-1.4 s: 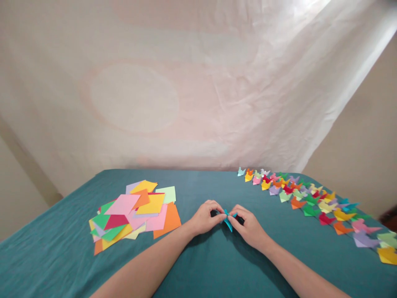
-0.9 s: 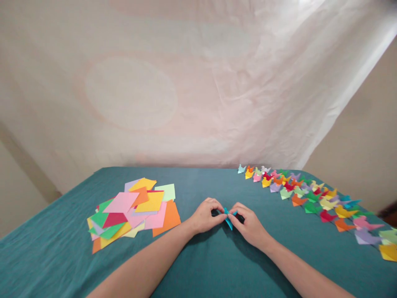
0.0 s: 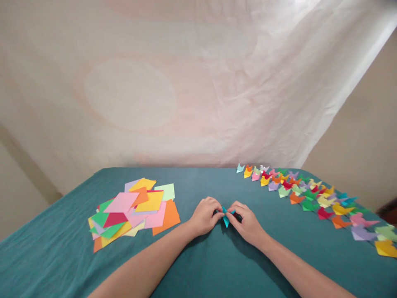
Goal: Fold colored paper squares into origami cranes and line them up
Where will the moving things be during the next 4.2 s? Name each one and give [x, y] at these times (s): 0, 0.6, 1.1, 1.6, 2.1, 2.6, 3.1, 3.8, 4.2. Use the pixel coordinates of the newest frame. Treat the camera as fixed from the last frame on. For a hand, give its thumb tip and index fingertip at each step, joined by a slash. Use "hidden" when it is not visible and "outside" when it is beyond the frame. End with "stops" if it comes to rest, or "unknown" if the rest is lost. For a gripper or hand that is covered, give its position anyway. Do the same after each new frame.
left hand: [224, 215]/[223, 215] [224, 215]/[222, 214] [223, 214]/[222, 213] [224, 216]/[224, 213] [223, 220]/[223, 213] [220, 219]/[224, 208] [223, 219]/[223, 214] [221, 217]/[223, 212] [224, 224]/[225, 213]
right hand: [229, 215]/[228, 217] [229, 215]/[227, 217] [229, 214]/[228, 218] [229, 214]/[229, 218] [227, 219]/[224, 215] [224, 226]/[222, 212] [228, 217]/[227, 214] stops

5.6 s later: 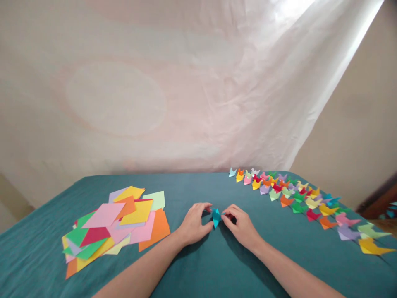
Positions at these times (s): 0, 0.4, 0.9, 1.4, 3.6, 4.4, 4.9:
teal origami crane: [216, 218] [220, 207] [228, 180] hidden [229, 180] stops
orange paper square: [159, 228] [159, 228] [159, 228] [159, 228] [156, 237] [189, 210] [223, 231]
left hand: [211, 224]/[213, 207] [209, 224]/[212, 206] [208, 224]/[213, 207] [207, 224]/[213, 209] [164, 227]/[168, 225] [185, 211]/[192, 208] [222, 234]/[227, 232]
right hand: [224, 215]/[222, 219] [228, 205]/[226, 208] [233, 180]/[231, 183] unknown

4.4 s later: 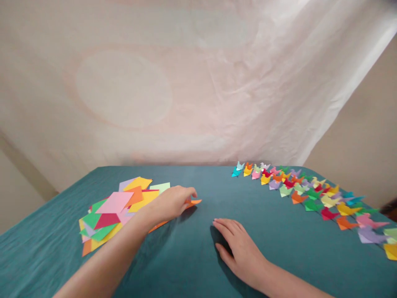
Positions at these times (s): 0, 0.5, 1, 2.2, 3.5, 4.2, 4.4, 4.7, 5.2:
orange paper square: [192, 202] [226, 225] [220, 214] [221, 216] [224, 222] stops
left hand: [189, 203]/[196, 200] [225, 227]/[231, 226] [216, 218]/[218, 199] [221, 228]/[221, 225] [219, 224]/[224, 221] [222, 230]/[227, 224] [222, 230]/[226, 225] [222, 228]/[224, 224] [221, 228]/[220, 226]
right hand: [222, 243]/[213, 222] [226, 229]/[223, 226] [229, 220]/[228, 227] [228, 227]/[227, 232] [226, 216]/[229, 223] [227, 217]/[231, 222] [227, 217]/[231, 222] [227, 217]/[230, 220] [228, 217]/[230, 219]

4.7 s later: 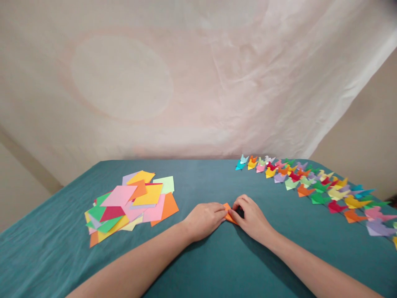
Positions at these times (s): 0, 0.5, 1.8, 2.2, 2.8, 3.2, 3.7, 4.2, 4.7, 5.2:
right hand: [232, 210]/[234, 212] [232, 209]/[234, 211] [233, 208]/[234, 210] [233, 208]/[234, 210] [233, 209]/[234, 210] [233, 209]/[234, 211] [233, 209]/[234, 210] [232, 209]/[234, 211] [243, 203]/[237, 203] [246, 213]/[234, 213]

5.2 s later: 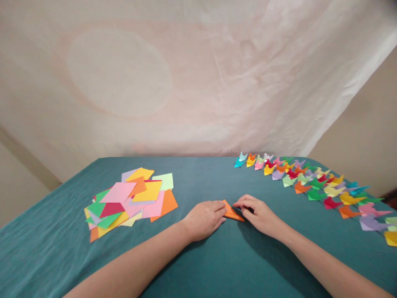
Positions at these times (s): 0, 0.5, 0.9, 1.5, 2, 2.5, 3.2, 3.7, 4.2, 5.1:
orange paper square: [230, 212] [227, 210] [226, 210] stops
left hand: [226, 221]/[230, 213] [227, 222]/[230, 212] [225, 221]/[230, 213] [217, 205]/[224, 193] [220, 210]/[225, 195] stops
right hand: [244, 209]/[232, 209] [235, 219]/[227, 216] [233, 221]/[227, 215] [235, 222]/[224, 213] [235, 222]/[223, 214] [236, 222]/[225, 216] [237, 223]/[224, 214] [238, 225]/[224, 216] [241, 224]/[227, 218] [238, 219]/[229, 218]

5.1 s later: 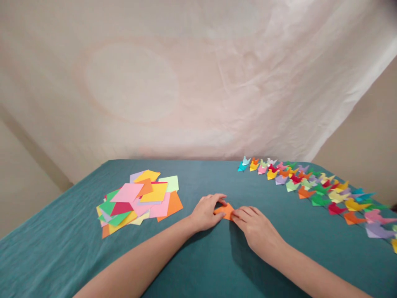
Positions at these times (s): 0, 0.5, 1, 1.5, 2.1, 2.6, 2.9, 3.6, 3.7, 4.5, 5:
left hand: [224, 215]/[228, 199] [228, 219]/[229, 199] [229, 219]/[224, 195] [220, 217]/[211, 188] [213, 216]/[207, 187] [225, 216]/[223, 203] [227, 217]/[226, 207] [228, 221]/[225, 207] [228, 221]/[224, 207] [228, 220]/[225, 207] [222, 215]/[227, 217]
right hand: [242, 222]/[232, 220] [238, 224]/[231, 222] [239, 224]/[231, 221] [241, 225]/[231, 221] [243, 226]/[236, 223] [243, 226]/[235, 225] [242, 225]/[236, 224] [245, 224]/[244, 230] [245, 221]/[243, 227] [242, 213]/[237, 210] [244, 205]/[236, 208]

